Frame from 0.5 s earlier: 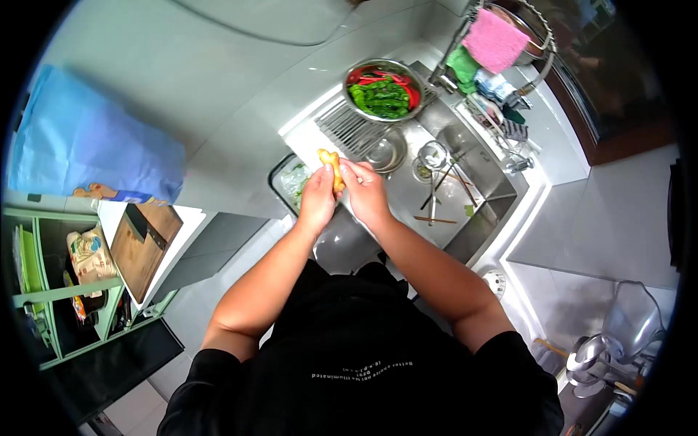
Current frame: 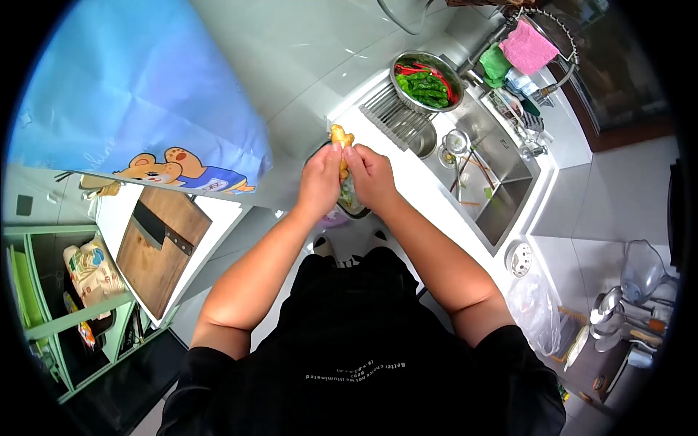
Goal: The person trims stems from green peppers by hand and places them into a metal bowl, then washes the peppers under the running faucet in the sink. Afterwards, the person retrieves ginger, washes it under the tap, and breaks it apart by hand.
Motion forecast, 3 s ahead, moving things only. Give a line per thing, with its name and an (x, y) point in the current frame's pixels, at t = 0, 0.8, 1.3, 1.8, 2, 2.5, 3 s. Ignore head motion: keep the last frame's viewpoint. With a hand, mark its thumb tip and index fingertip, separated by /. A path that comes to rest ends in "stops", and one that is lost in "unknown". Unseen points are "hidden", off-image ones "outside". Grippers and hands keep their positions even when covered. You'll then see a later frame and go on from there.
yellow ginger root: (342, 147) (348, 142) (343, 121) (341, 129) (338, 130) (341, 123) (343, 142)
left hand: (335, 142)/(345, 160) (337, 135)/(354, 150) (335, 121)/(347, 118) (326, 106)/(341, 124) (318, 108)/(337, 123) (333, 107)/(339, 121) (354, 149)/(345, 148)
right hand: (346, 150)/(350, 167) (355, 133)/(356, 155) (351, 138)/(358, 142) (357, 131)/(359, 145) (354, 128)/(355, 143) (353, 117)/(364, 127) (345, 127)/(346, 127)

